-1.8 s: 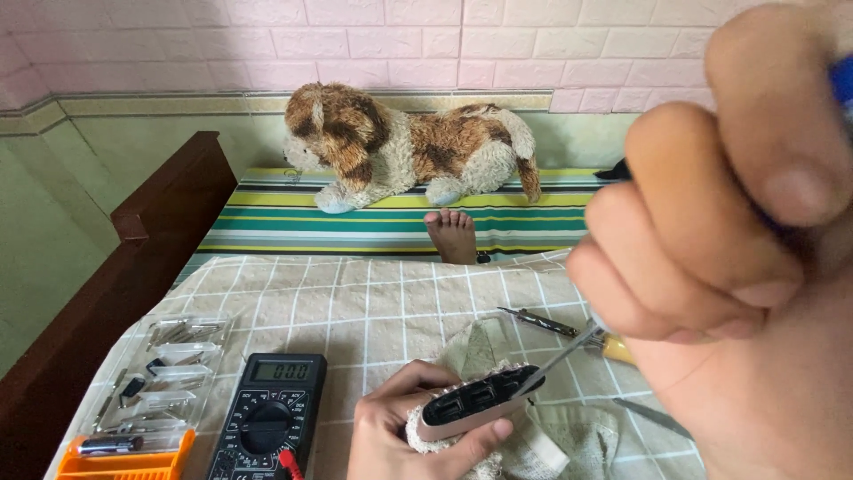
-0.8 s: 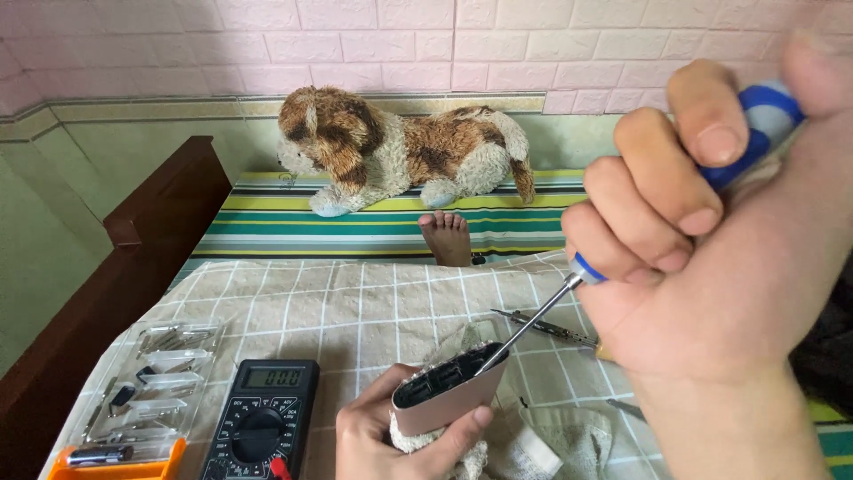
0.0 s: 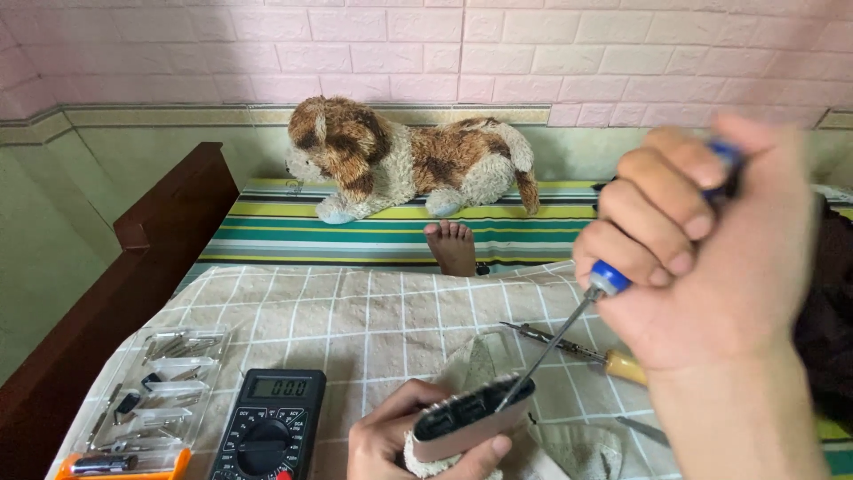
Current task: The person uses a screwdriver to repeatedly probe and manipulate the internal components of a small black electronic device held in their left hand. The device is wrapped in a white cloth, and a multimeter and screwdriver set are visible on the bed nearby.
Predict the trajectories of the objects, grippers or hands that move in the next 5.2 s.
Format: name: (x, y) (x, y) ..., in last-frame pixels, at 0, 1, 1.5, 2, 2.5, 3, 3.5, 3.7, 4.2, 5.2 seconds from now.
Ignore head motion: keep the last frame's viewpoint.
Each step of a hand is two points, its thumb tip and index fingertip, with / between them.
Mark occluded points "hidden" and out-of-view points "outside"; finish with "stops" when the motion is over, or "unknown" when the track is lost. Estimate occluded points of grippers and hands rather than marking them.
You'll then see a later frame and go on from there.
blue and grey screwdriver: (606, 279) (621, 317) (617, 309) (614, 303) (612, 298) (703, 270) (640, 299) (627, 321) (626, 339) (639, 263)
rose-gold and black power bank: (473, 420) (508, 458) (475, 406) (463, 407) (504, 452) (484, 415) (478, 419) (474, 418) (472, 427) (541, 479)
white cloth: (533, 451) (495, 409) (521, 451) (521, 458) (493, 412) (533, 466) (539, 467) (538, 465) (538, 463) (523, 439)
left hand: (512, 440)/(487, 430) (483, 439)/(498, 420) (510, 429)/(475, 438) (507, 430)/(482, 430) (525, 463)/(501, 415) (515, 440)/(484, 443) (507, 455)/(480, 443) (503, 448)/(484, 436) (507, 447)/(476, 434) (523, 426)/(532, 450)
right hand: (704, 112)/(713, 177) (744, 91)/(745, 191) unknown

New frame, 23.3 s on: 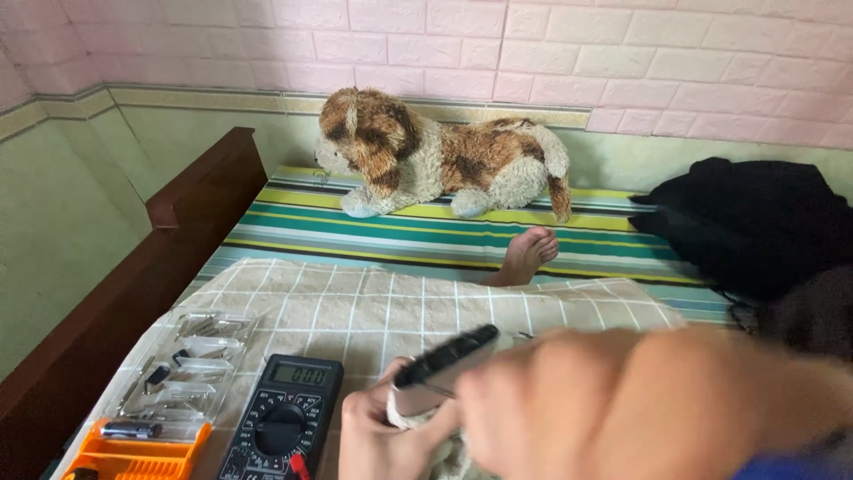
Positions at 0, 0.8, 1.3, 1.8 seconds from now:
blue and grey screwdriver: (786, 468) (588, 355) (618, 367) (627, 371)
rose-gold and black power bank: (443, 369) (481, 401) (488, 407) (496, 417)
white cloth: (450, 456) (475, 372) (481, 373) (488, 377)
left hand: (469, 403)/(432, 416) (505, 415)/(487, 372) (496, 417)/(488, 367) (482, 418)/(492, 380)
right hand: (504, 405)/(510, 406) outside/(797, 317) unknown

